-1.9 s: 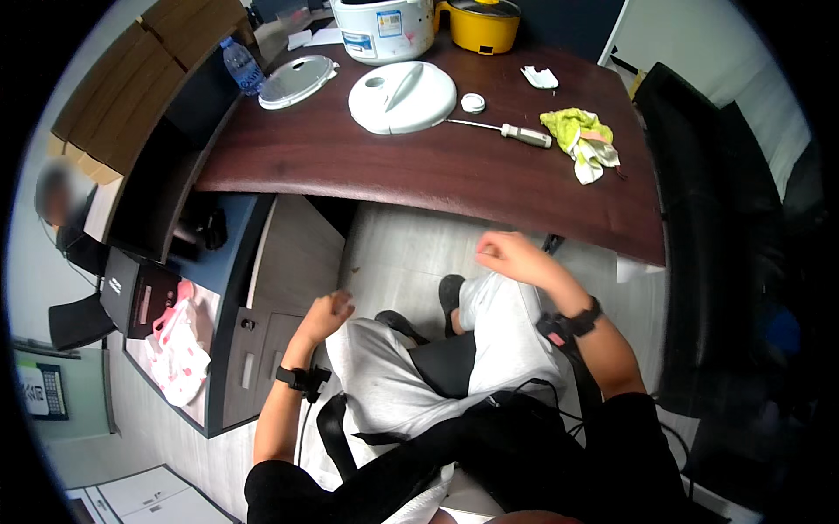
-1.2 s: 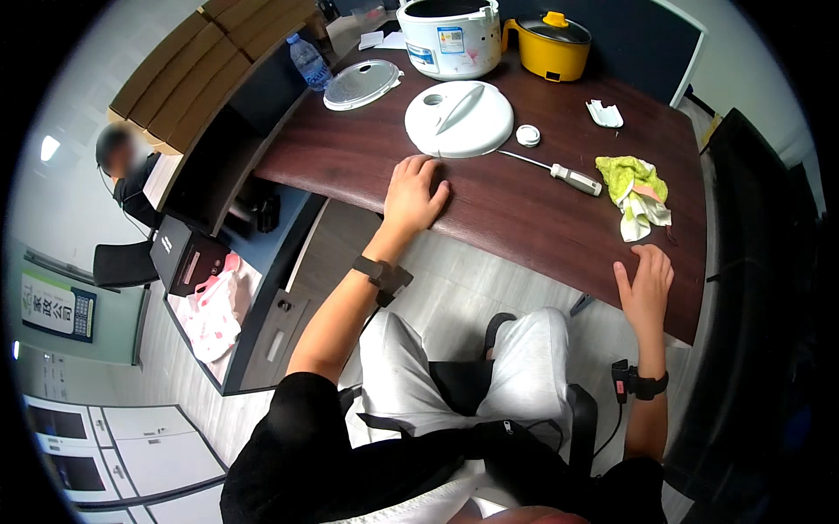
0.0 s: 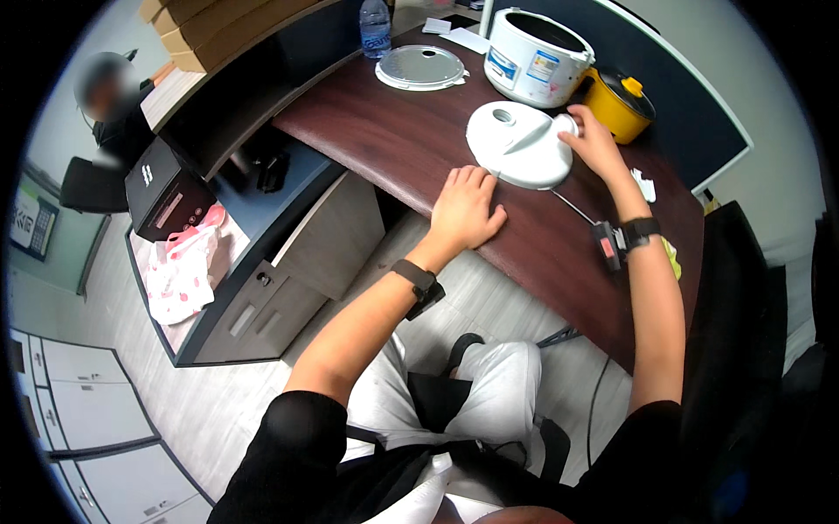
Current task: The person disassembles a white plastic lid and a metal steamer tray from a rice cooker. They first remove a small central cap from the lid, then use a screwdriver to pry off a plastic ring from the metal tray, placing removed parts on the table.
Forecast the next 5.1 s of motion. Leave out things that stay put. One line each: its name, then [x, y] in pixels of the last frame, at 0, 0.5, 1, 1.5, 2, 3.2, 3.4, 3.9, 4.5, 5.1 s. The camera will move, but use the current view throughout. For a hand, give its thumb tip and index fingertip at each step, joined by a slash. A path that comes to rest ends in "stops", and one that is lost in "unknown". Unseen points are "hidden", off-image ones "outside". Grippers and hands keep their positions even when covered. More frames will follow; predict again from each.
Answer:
small round white cap: [566, 127] [511, 116] [535, 119] [518, 123] stops
left hand: [501, 208]/[491, 182] [506, 210]/[495, 186] [515, 209]/[505, 183] [327, 353]/[314, 348] [326, 400]/[321, 416] [342, 239]/[332, 236] [351, 234]/[341, 231] [430, 143]/[447, 142] [504, 123]/[530, 123] [524, 132]/[518, 119]
right hand: [559, 133]/[567, 113] [509, 113]/[513, 111] [528, 120]/[533, 113] [544, 425]/[556, 422] [543, 421]/[538, 438] [558, 367]/[548, 378] [558, 367]/[551, 375] [564, 350]/[571, 354] [550, 160]/[556, 162] [550, 160]/[558, 168]

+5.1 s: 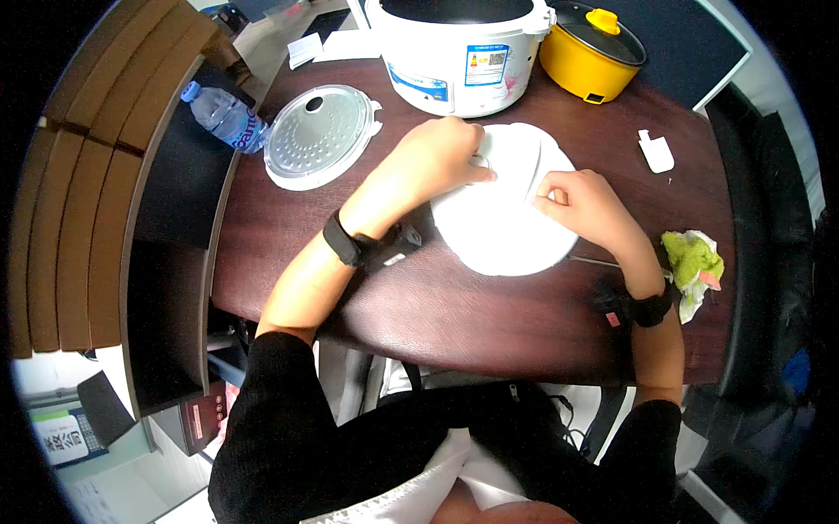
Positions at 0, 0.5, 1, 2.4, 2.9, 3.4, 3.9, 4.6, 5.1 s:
white plastic rice cooker lid: [505, 199] [505, 200] [504, 198] [505, 203] [513, 196] [575, 186] [609, 179] [632, 192] [651, 153]
left hand: [488, 176]/[468, 153] [479, 192]/[465, 152] [473, 181]/[478, 148] [465, 189]/[443, 158] [469, 178]/[445, 151] [523, 138]/[515, 122] [526, 140]/[556, 71] [540, 240]/[635, 154] [510, 141]/[536, 123]
right hand: [538, 201]/[550, 202] [535, 200]/[550, 203] [534, 199]/[546, 201] [481, 182]/[486, 153] [522, 175]/[558, 137] [604, 150]/[606, 137] [635, 136]/[609, 139] [699, 178]/[666, 164] [674, 125]/[648, 128]

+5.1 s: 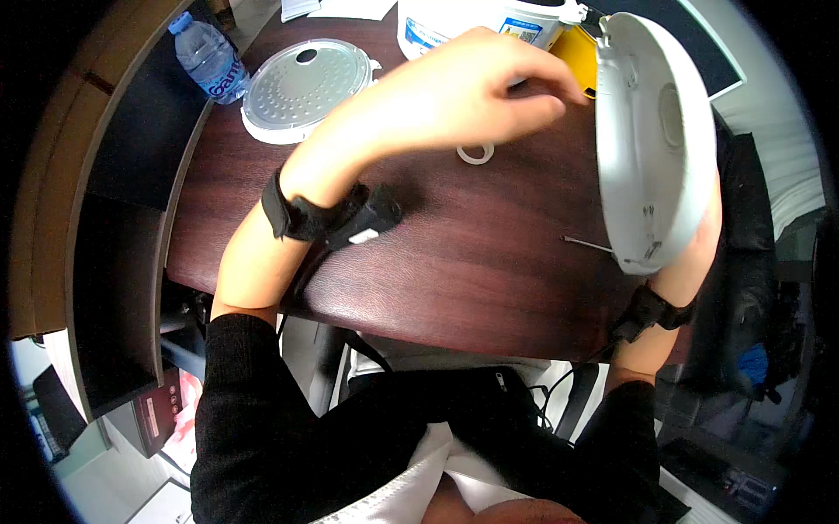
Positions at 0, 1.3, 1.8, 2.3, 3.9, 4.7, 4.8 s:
white plastic rice cooker lid: [654, 144] [589, 150] [594, 153] [579, 150] [587, 112] [570, 98] [580, 101]
translucent white sealing ring: [475, 151] [588, 101] [602, 102] hidden hidden hidden hidden
left hand: [547, 108]/[570, 98] [576, 124]/[576, 63] [598, 145]/[606, 73] [600, 161]/[600, 98] [622, 114]/[627, 85] [606, 132]/[606, 95] [616, 137]/[615, 99]
right hand: [678, 124]/[655, 122] [634, 107]/[579, 89] [605, 101]/[561, 92] [625, 111]/[587, 99] [612, 118]/[607, 83] [602, 100]/[623, 73] [612, 102]/[634, 77]

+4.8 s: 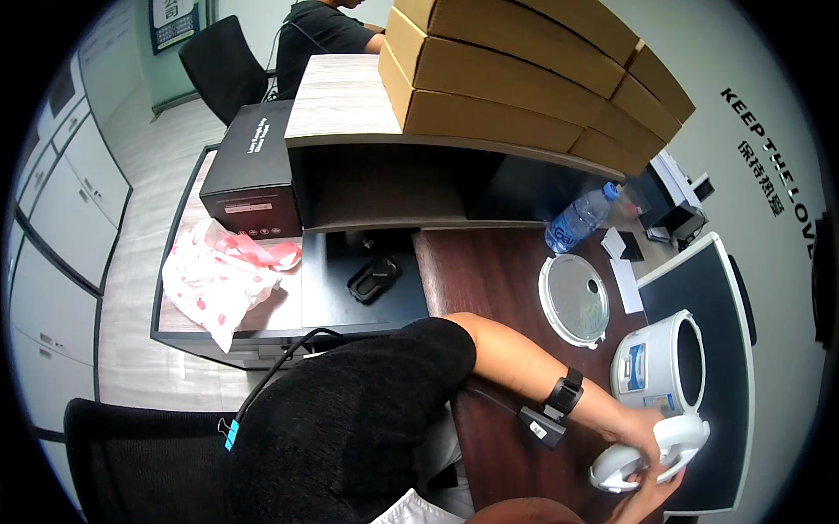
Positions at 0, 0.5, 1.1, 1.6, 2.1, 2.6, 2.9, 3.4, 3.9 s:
white plastic rice cooker lid: [652, 453] [677, 449] [676, 449] [679, 456] [663, 449] [669, 475] [673, 473] [658, 476] [655, 476]
left hand: [652, 477]/[667, 463] [650, 472]/[670, 444] [652, 462]/[668, 433] [652, 461]/[670, 429] [677, 431]/[675, 433] [640, 460]/[676, 473] [641, 460]/[679, 479] [654, 472]/[664, 468] [653, 478]/[680, 463]

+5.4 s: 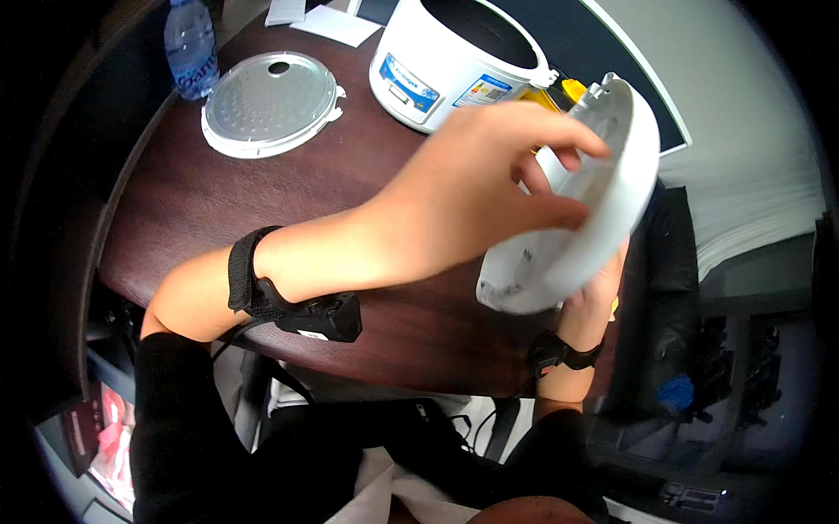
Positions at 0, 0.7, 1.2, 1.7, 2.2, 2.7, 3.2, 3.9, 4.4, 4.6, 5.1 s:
white plastic rice cooker lid: [583, 203] [613, 177] [594, 157] [444, 222] [410, 247] [402, 248] [402, 248] [402, 239] [398, 233] [397, 235] [400, 245]
small round white cap: hidden [595, 213] [560, 190] hidden hidden hidden hidden hidden hidden hidden hidden
translucent white sealing ring: hidden hidden hidden [428, 242] [380, 276] [370, 285] [369, 283] [376, 274] [368, 267] [365, 264] [378, 295]
left hand: [569, 206]/[590, 165] [553, 146]/[571, 159] [555, 222]/[556, 146] [388, 256]/[423, 240] [334, 305]/[369, 281] [328, 319]/[364, 293] [335, 320]/[356, 289] [358, 265]/[349, 261] [356, 268]/[349, 257] [358, 264]/[345, 252] [368, 326]/[379, 307]
right hand: [617, 211]/[591, 169] [616, 229]/[619, 183] [549, 192]/[596, 187] [502, 311]/[526, 306] [404, 290]/[407, 276] [388, 281]/[401, 290] [384, 275]/[403, 288] [386, 273]/[407, 284] [376, 277]/[384, 270] [382, 275]/[399, 272] [472, 244]/[496, 223]

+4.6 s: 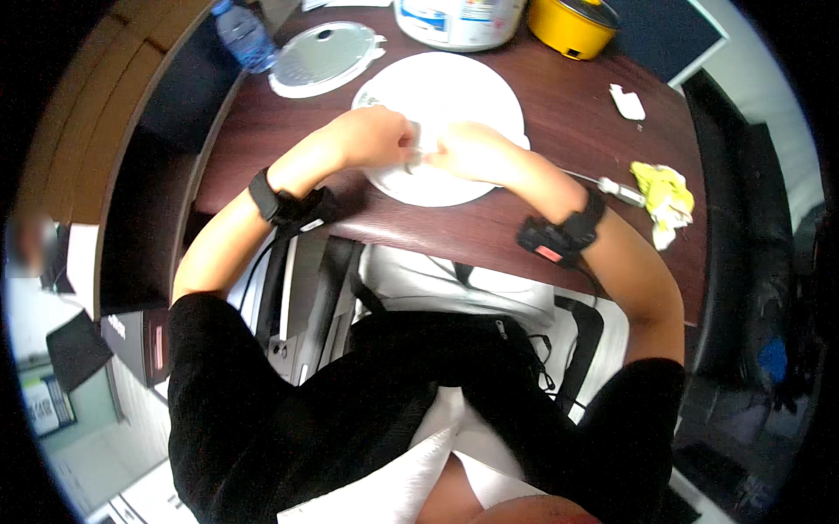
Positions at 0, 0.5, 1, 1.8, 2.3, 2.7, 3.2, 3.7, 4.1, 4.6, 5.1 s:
white plastic rice cooker lid: [438, 127] [436, 128] [445, 119] [499, 70] [501, 56] [488, 65] [486, 72] stops
small round white cap: hidden hidden hidden [488, 75] [499, 57] [481, 57] [473, 55] [481, 60] [486, 64] stops
left hand: [407, 155]/[397, 149] [414, 197]/[422, 180] [415, 203]/[419, 148] [481, 58]/[473, 57] [503, 70]/[484, 43] [475, 63]/[462, 44] [451, 40]/[458, 42] [459, 46]/[463, 48] [464, 47]/[469, 52] stops
right hand: [429, 161]/[449, 162] [509, 126]/[529, 107] [517, 115]/[499, 129] [507, 95]/[547, 55] [497, 74]/[550, 36] [505, 65]/[541, 36] [513, 61]/[526, 44] [478, 77]/[499, 50] [479, 83]/[498, 51] stops

